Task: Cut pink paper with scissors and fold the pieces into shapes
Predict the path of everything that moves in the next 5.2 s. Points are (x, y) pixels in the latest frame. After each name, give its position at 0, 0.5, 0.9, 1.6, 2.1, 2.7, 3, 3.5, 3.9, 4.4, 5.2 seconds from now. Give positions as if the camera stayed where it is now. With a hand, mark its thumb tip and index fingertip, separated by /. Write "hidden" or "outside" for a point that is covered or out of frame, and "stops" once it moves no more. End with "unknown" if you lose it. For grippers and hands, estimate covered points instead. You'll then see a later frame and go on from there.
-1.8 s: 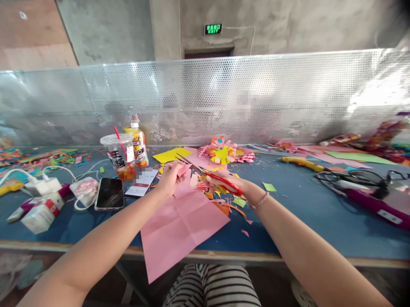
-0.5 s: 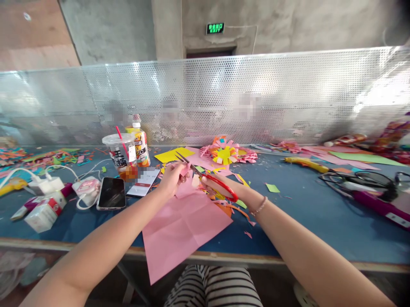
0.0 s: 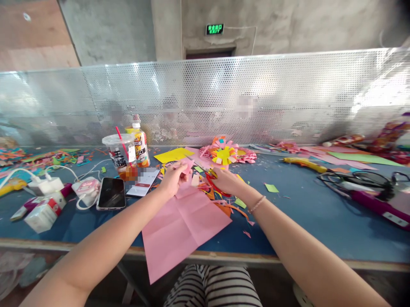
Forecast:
small folded pink paper piece: (187, 168) (193, 170) (195, 173) (196, 169) (196, 170) stops
left hand: (190, 166)/(188, 167) (197, 173)/(198, 172) (196, 177)/(202, 174) (195, 172)/(191, 170) (196, 172)/(195, 171) (197, 174)/(198, 173) (198, 175)/(197, 173) (199, 177)/(196, 177) (199, 174)/(195, 175) stops
right hand: (207, 178)/(212, 178) (204, 171)/(205, 170) (201, 172)/(201, 174) (204, 172)/(205, 170) (201, 173)/(202, 173) (200, 173)/(200, 172) (202, 174)/(200, 173) (205, 176)/(202, 174) (202, 173)/(202, 173) (202, 174)/(202, 174) (204, 175)/(197, 176)

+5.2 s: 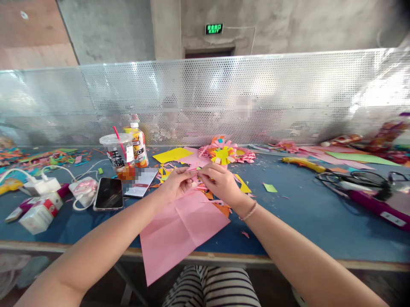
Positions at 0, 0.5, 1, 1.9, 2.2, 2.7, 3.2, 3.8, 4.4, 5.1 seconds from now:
left hand: (196, 172)/(192, 172) (195, 171)/(192, 172) (193, 169)/(190, 171) (197, 174)/(196, 176) (198, 175)/(194, 179) (194, 172)/(197, 179) (200, 177)/(200, 181) (196, 175)/(196, 176) (196, 175)/(193, 172) (196, 174)/(191, 177)
right hand: (203, 175)/(195, 176) (202, 180)/(193, 179) (203, 175)/(197, 176) (197, 174)/(204, 183) (200, 170)/(202, 181) (199, 174)/(205, 183) (200, 173)/(204, 182) (201, 178)/(200, 179) stops

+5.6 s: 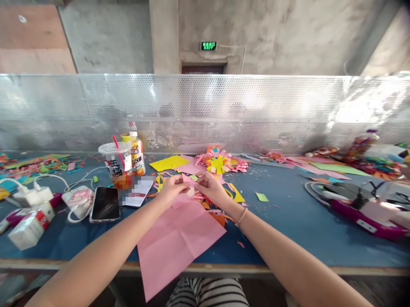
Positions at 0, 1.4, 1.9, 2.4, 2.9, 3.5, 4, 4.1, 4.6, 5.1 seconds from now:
small folded pink paper piece: (189, 182) (191, 182) (192, 182) (192, 182) (193, 181) (196, 180) (197, 180) (197, 179) (194, 179) (194, 179)
left hand: (192, 183)/(187, 183) (192, 186)/(190, 178) (191, 185)/(191, 179) (192, 184)/(191, 180) (193, 184)/(195, 178) (193, 181)/(195, 177) (194, 181)/(198, 177) (194, 181)/(198, 177) (194, 181)/(194, 176) (193, 181)/(192, 183)
right hand: (196, 186)/(196, 176) (194, 187)/(190, 183) (193, 187)/(190, 186) (193, 188)/(189, 187) (194, 184)/(193, 186) (196, 181)/(201, 173) (195, 181)/(199, 178) (196, 181)/(199, 179) (195, 181)/(196, 176) (195, 182)/(195, 177)

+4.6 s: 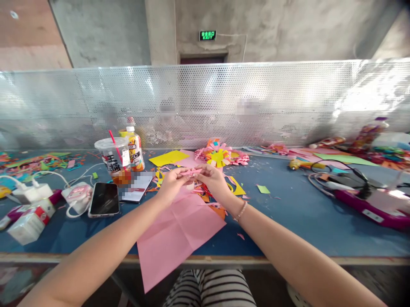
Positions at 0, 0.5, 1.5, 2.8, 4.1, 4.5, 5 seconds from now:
small folded pink paper piece: (192, 172) (192, 173) (191, 175) (192, 181) (191, 177) stops
left hand: (192, 174)/(193, 170) (191, 174)/(191, 176) (191, 177)/(191, 174) (194, 181)/(193, 179) (193, 177)/(191, 176) (191, 176)/(190, 175) (194, 180)/(194, 178)
right hand: (194, 174)/(195, 170) (193, 175)/(194, 171) (194, 177)/(192, 176) (195, 176)/(198, 185) (194, 178)/(192, 177) (195, 177)/(194, 176) (194, 174)/(196, 178)

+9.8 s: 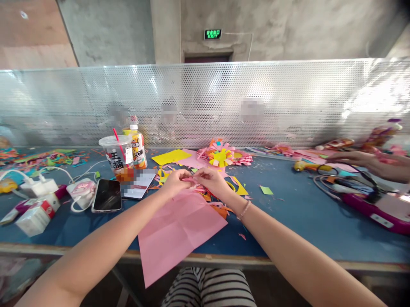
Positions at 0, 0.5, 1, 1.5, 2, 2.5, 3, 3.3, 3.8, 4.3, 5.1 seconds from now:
red-handled scissors: hidden hidden (207, 180) (205, 179) (213, 178) (216, 177) (219, 179) stops
small folded pink paper piece: (192, 177) (194, 176) (182, 173) (178, 172) (184, 176) (177, 176) hidden hidden hidden hidden hidden
small pink paper square: hidden hidden (181, 189) (181, 189) (181, 189) (181, 189) (182, 187) (186, 179) (193, 173) (196, 171) (200, 178)
left hand: (195, 184)/(195, 178) (192, 173)/(192, 174) (183, 173)/(180, 167) (180, 172)/(178, 169) (187, 180)/(184, 176) (177, 183)/(184, 175) (180, 184)/(185, 179) (180, 176)/(183, 175) (180, 180)/(187, 176) (189, 174)/(187, 174) (197, 178)/(198, 177)
right hand: (195, 178)/(195, 178) (198, 178)/(195, 178) (210, 175)/(202, 174) (214, 187)/(210, 179) (218, 183)/(217, 173) (222, 181)/(216, 174) (194, 198)/(182, 192) (196, 185)/(189, 184) (203, 168)/(200, 168) (212, 160)/(201, 167) (198, 179)/(202, 182)

